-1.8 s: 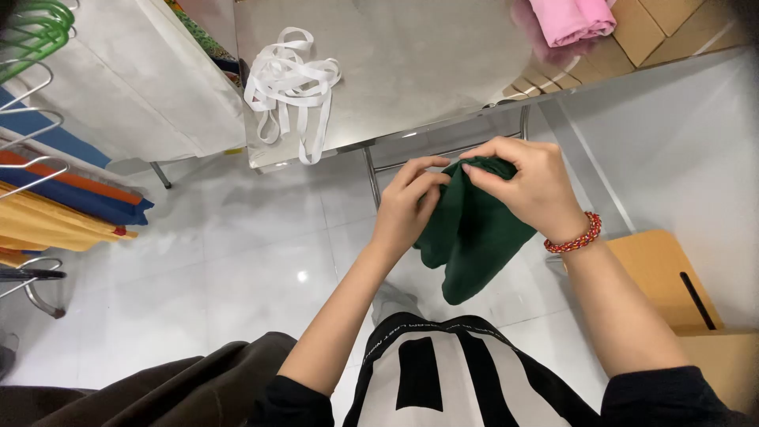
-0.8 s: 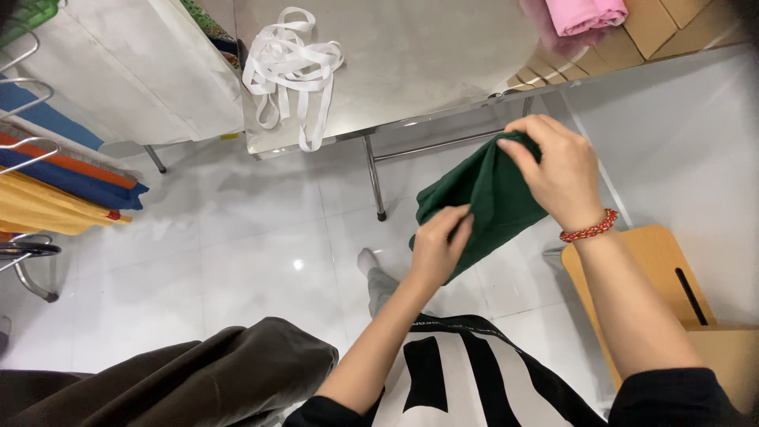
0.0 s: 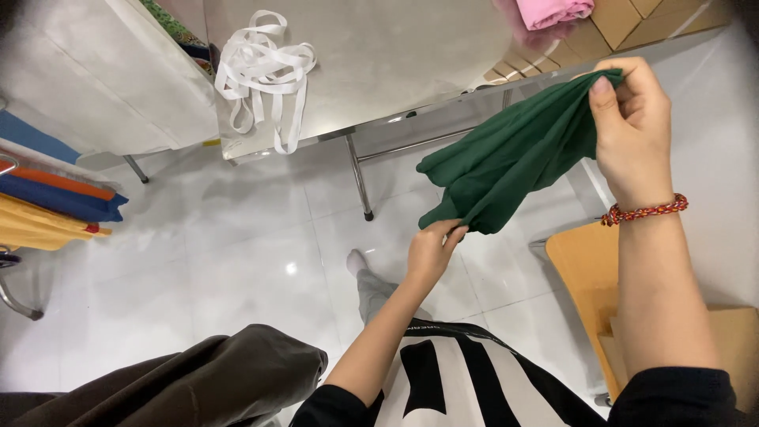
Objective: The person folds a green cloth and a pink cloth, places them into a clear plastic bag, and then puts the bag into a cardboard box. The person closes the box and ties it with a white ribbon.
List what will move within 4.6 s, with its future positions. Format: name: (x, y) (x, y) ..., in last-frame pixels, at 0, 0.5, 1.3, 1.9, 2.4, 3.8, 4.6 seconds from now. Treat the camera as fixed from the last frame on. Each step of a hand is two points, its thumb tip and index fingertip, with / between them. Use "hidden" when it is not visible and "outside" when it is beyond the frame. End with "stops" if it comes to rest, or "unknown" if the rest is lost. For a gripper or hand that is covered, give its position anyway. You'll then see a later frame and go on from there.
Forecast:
dark green cloth: (516, 154) (525, 195) (528, 176) (520, 184) (530, 192) (505, 192) (517, 196)
left hand: (463, 230)/(464, 226) (523, 164)/(519, 157) (464, 191)/(472, 182) (401, 198)/(402, 207) (429, 209)/(431, 207) (489, 170)/(489, 160) (475, 208)/(470, 208)
right hand: (593, 76)/(594, 77) (566, 121)/(562, 119) (570, 97)/(567, 90) (582, 98)/(580, 96) (611, 109)/(607, 107) (532, 128)/(526, 127) (539, 127)/(535, 124)

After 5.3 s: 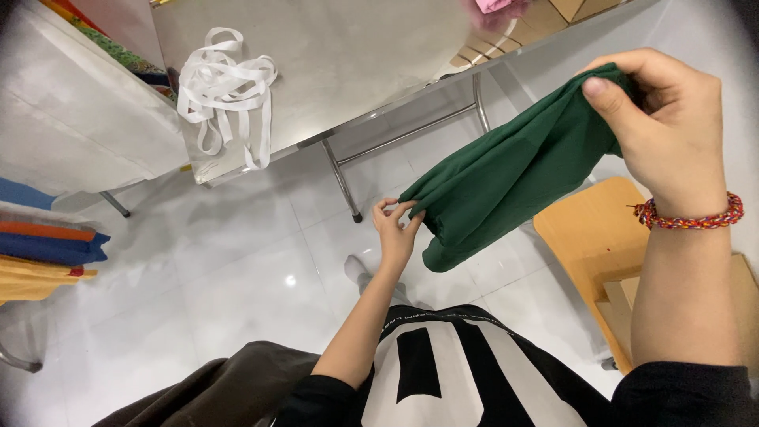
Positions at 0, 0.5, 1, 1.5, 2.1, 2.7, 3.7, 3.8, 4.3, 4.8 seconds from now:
dark green cloth: (512, 168) (560, 183) (572, 197) (581, 192) (604, 193) (628, 211) (558, 200) (546, 196) (489, 191) (512, 173)
left hand: (422, 213)/(420, 207) (440, 213)/(443, 211) (442, 228)/(448, 221) (475, 260)/(463, 269) (502, 246)/(501, 246) (511, 234)/(516, 230) (435, 197)/(453, 182) (429, 201)/(441, 171) (373, 190)/(390, 179) (388, 201)/(391, 200)
right hand: (587, 83)/(588, 75) (645, 101)/(644, 96) (677, 122)/(677, 116) (672, 124)/(671, 119) (732, 133)/(724, 129) outside (713, 164)/(704, 152) (714, 155)/(704, 146) (623, 123)/(612, 111) (661, 98)/(652, 86)

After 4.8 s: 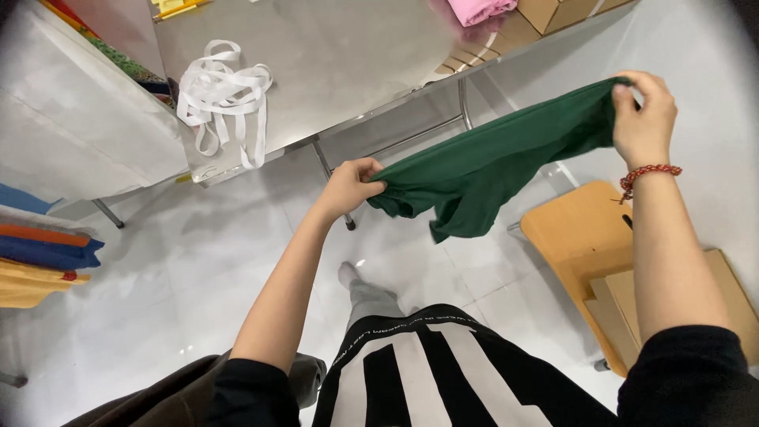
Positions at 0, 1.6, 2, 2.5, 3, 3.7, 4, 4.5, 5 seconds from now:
dark green cloth: (492, 158) (577, 135) outside outside outside (353, 26) (354, 31) (348, 7) (355, 18)
left hand: (378, 186)/(381, 185) (409, 88)/(415, 83) outside outside outside (252, 59)/(259, 49) (237, 67)/(245, 56) (316, 1)/outside (343, 57)/(356, 38)
right hand: (623, 87)/(614, 77) (700, 57)/(702, 70) outside outside unknown

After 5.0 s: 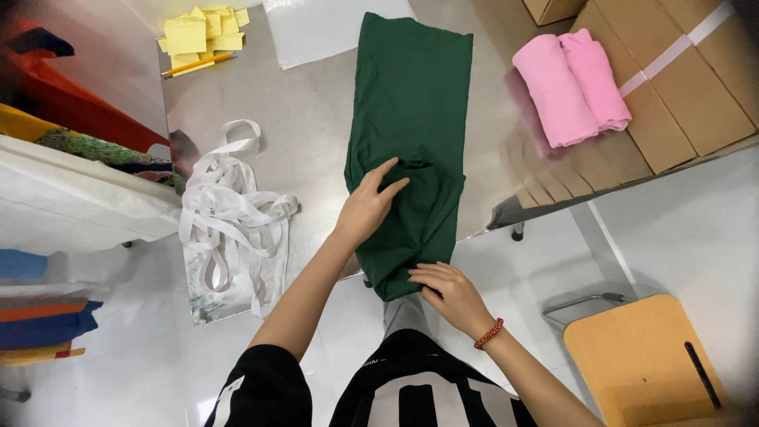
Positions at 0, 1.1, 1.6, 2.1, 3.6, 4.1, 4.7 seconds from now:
dark green cloth: (409, 154) (413, 142) (417, 128) (418, 128) (433, 148) (435, 160) (431, 173)
left hand: (387, 197)/(407, 180) (434, 187)/(439, 175) (380, 148)/(374, 165) (372, 170)/(358, 149) (395, 197)/(403, 170) (386, 165)/(382, 174) (383, 192)/(394, 167)
right hand: (422, 288)/(408, 278) (434, 257)/(418, 252) (426, 102)/(425, 90) (423, 191)/(416, 170) (450, 192)/(441, 164) (483, 165)/(481, 155) (475, 187)/(458, 158)

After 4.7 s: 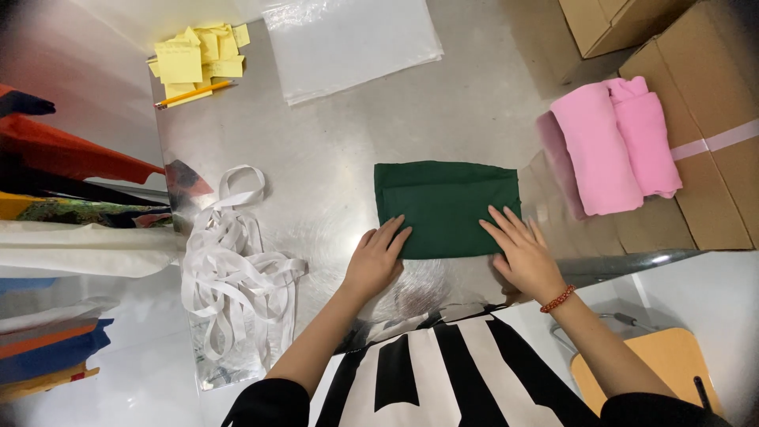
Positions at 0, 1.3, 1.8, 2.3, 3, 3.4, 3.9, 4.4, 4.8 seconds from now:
dark green cloth: (447, 210) (503, 189) (549, 180) (559, 164) stops
clear plastic bag: (351, 45) (351, 45) (351, 45) (351, 45) (352, 33) (356, 32) (356, 28) (277, 83) (348, 123)
left hand: (397, 258)/(410, 231) (388, 174)/(388, 170) (420, 201)/(412, 186) (342, 188)/(335, 168) (300, 103)/(287, 87) (338, 107)/(331, 82) (282, 47)/(288, 40) (212, 155)/(226, 139) (372, 195)/(375, 197)
right hand: (498, 256)/(481, 223) (493, 202)/(489, 173) (514, 175)/(528, 142) (457, 123)/(464, 105) (430, 35)/(434, 40) (433, 3)/(431, 11) (449, 72)/(428, 82) (406, 169)/(392, 178) (379, 197)/(384, 198)

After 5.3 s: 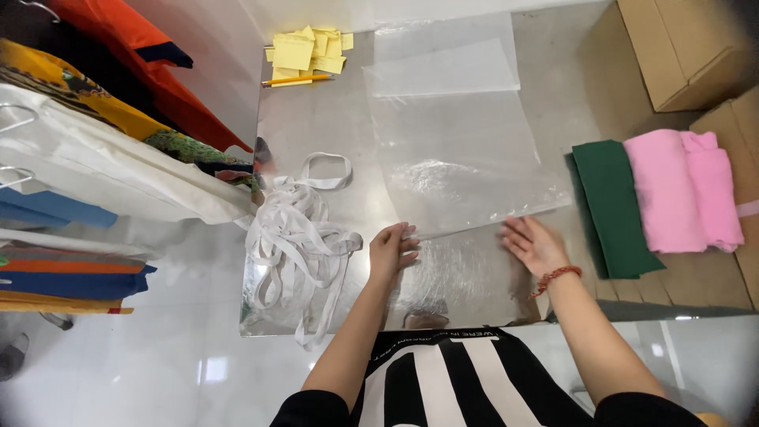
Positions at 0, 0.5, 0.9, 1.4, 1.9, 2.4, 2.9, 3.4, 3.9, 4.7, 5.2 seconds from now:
clear plastic bag: (460, 145) (460, 144) (451, 136) (444, 126) (445, 121) (448, 137) (451, 138) (448, 141) (481, 127) (466, 128) (458, 133)
light pink rolled cloth: (665, 191) (665, 191) (665, 191) (665, 191) (665, 191) (665, 191) (665, 191) (665, 191) (665, 191) (660, 199) (648, 196)
left hand: (402, 224)/(406, 225) (425, 242)/(424, 253) (388, 223)/(391, 235) (409, 235)/(400, 226) (444, 229)/(440, 213) (433, 224)/(433, 222) (433, 197)/(430, 196) (422, 198)/(423, 201) (450, 214)/(455, 220) (441, 221)/(459, 211) (419, 210)/(444, 189)
right hand: (522, 215)/(515, 216) (428, 235)/(423, 251) (478, 210)/(475, 225) (549, 182)/(542, 196) (552, 186)/(544, 198) (554, 199)/(551, 206) (440, 195)/(449, 182) (431, 134)/(445, 87) (443, 138)/(454, 86) (657, 207)/(681, 210) (631, 208)/(673, 212)

